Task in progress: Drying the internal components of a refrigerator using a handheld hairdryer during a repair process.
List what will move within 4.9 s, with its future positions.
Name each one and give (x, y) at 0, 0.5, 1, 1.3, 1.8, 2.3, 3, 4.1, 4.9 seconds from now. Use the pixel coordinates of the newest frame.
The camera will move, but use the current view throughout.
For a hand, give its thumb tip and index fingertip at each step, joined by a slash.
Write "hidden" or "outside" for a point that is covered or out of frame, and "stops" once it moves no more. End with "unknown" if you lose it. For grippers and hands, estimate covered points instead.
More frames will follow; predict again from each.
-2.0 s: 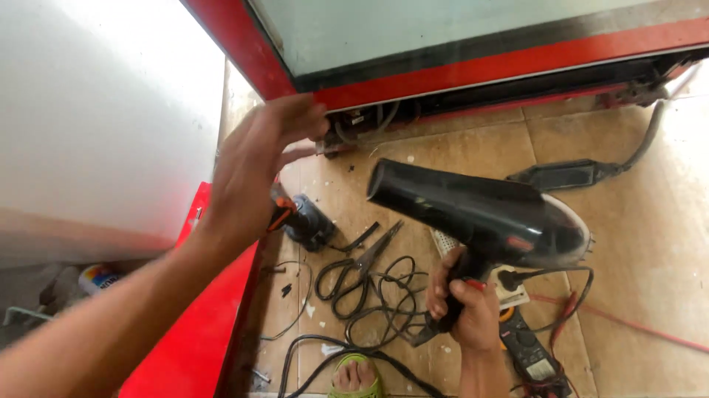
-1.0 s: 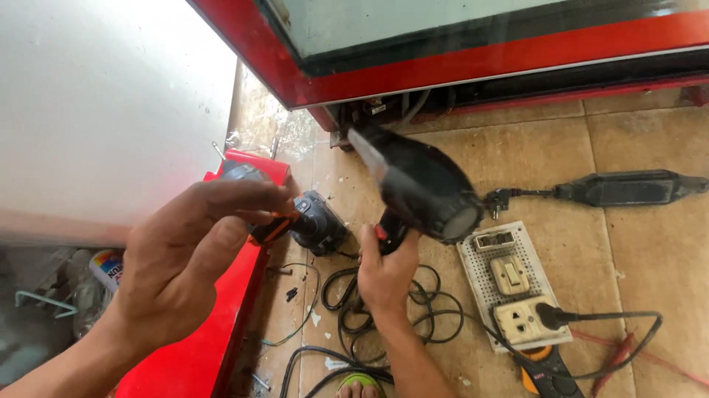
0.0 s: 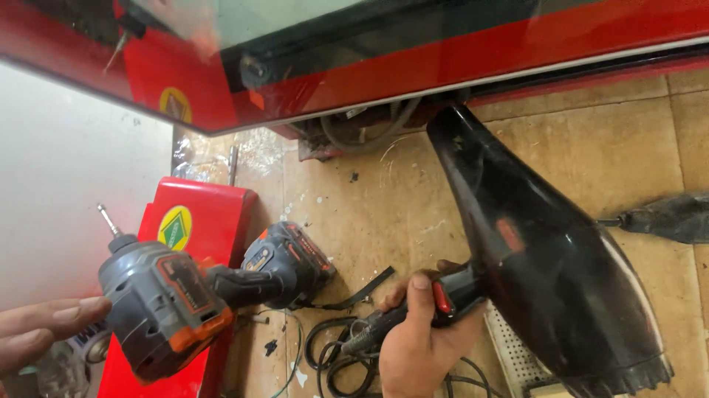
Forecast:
black hair dryer: (537, 249) (511, 247) (504, 239) (477, 242) (422, 237) (350, 241) (371, 233) (382, 251) (361, 239)
left hand: (54, 378)/(54, 337) (55, 333)/(84, 318) (89, 377)/(81, 330) outside/(78, 345) outside/(32, 387) outside outside outside outside
right hand: (414, 283)/(439, 270) (393, 288)/(421, 266) (388, 277)/(413, 258) (377, 287)/(399, 264) (337, 289)/(362, 275) (300, 300)/(322, 281) (322, 297)/(333, 296) (333, 309)/(354, 287) (322, 297)/(347, 272)

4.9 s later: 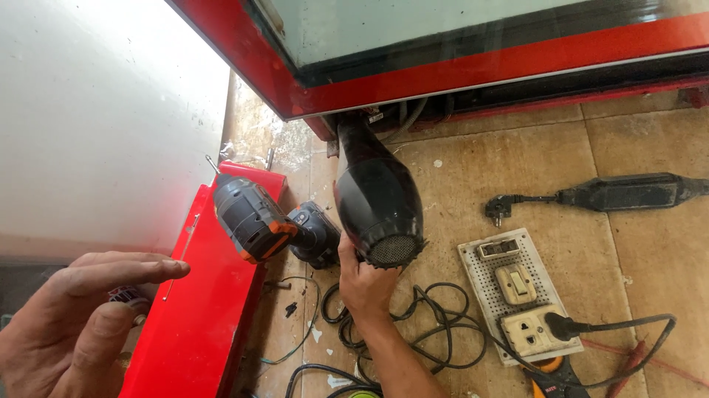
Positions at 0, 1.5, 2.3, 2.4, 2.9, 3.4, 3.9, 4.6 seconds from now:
black hair dryer: (374, 196) (383, 199) (379, 197) (385, 204) (392, 206) (384, 203) (381, 200) (401, 201)
right hand: (343, 237)/(362, 221) (345, 239)/(365, 222) (345, 238)/(357, 229) (348, 238)/(369, 224) (354, 243)/(384, 223) (350, 241)/(362, 231) (346, 241)/(359, 226) (353, 239)/(367, 228)

